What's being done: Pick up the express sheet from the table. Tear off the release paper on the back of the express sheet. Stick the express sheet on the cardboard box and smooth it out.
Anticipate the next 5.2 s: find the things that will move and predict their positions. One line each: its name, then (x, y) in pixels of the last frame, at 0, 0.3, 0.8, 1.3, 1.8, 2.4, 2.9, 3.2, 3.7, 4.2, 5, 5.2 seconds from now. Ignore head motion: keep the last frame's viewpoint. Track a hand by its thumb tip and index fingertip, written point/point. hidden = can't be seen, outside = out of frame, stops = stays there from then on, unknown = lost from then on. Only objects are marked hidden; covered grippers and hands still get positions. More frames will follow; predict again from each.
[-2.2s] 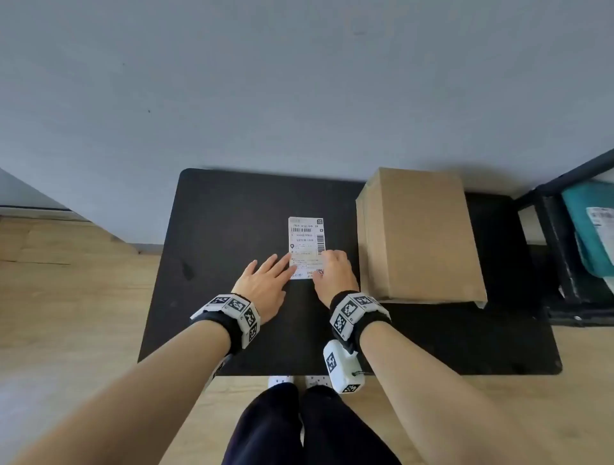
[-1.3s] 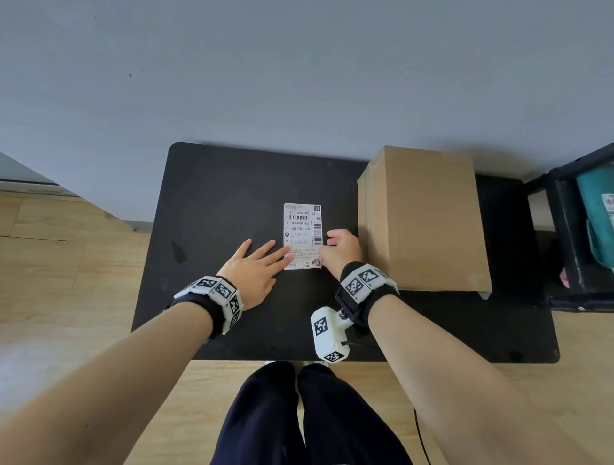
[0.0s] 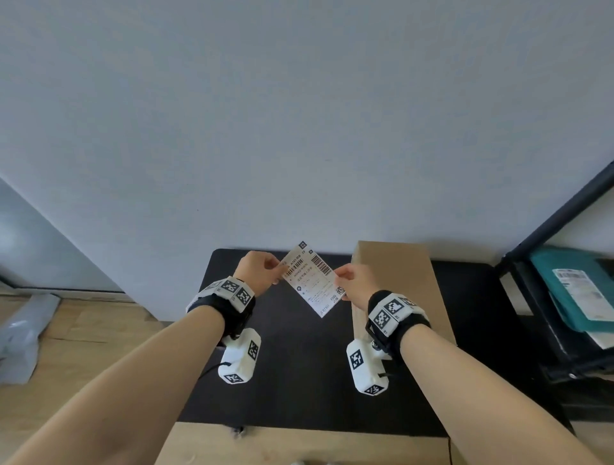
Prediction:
white printed shipping label: (312, 279) (308, 281) (319, 286) (322, 291) (327, 283) (356, 267) (376, 269) (371, 272) (361, 245) (374, 253) (405, 283) (412, 285)
blank white release paper: hidden hidden hidden (322, 294) (324, 287) (319, 278) (302, 312) (306, 312) (315, 301) stops
left hand: (285, 264)/(283, 273) (295, 262)/(293, 272) (313, 254)/(315, 264) (322, 251)/(320, 259) (323, 252)/(321, 259) (288, 269)/(294, 276) (279, 304)/(286, 309) (286, 304)/(284, 306) (356, 268)/(341, 248) (350, 254)/(351, 255) (386, 295)/(377, 285) (390, 299)/(387, 292)
right hand: (337, 279)/(331, 277) (324, 267)/(317, 258) (314, 265)/(312, 259) (323, 261)/(319, 259) (332, 255)/(327, 255) (375, 253)/(370, 252) (400, 257)/(397, 255) (392, 259)/(387, 259) (375, 241)/(368, 242) (403, 233)/(396, 248) (411, 294)/(417, 288) (416, 291)/(422, 285)

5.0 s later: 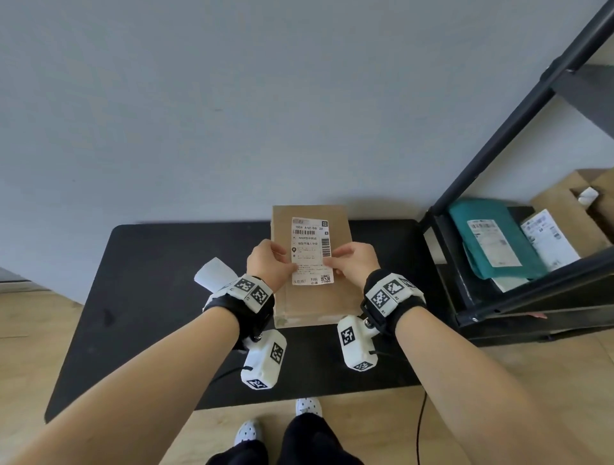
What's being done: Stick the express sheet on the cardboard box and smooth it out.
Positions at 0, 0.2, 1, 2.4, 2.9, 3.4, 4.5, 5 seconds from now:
left hand: (296, 264)/(286, 254) (300, 268)/(293, 262) (299, 268)/(300, 265) (294, 300)/(286, 245) (294, 300)/(284, 240) (294, 298)/(284, 239) (293, 301)/(281, 241) (295, 301)/(297, 247)
right hand: (323, 261)/(331, 253) (328, 258)/(337, 250) (328, 261)/(335, 252) (339, 297)/(340, 272) (324, 257)/(325, 241) (295, 234)/(293, 221) (339, 296)/(332, 277) (310, 281)/(309, 256)

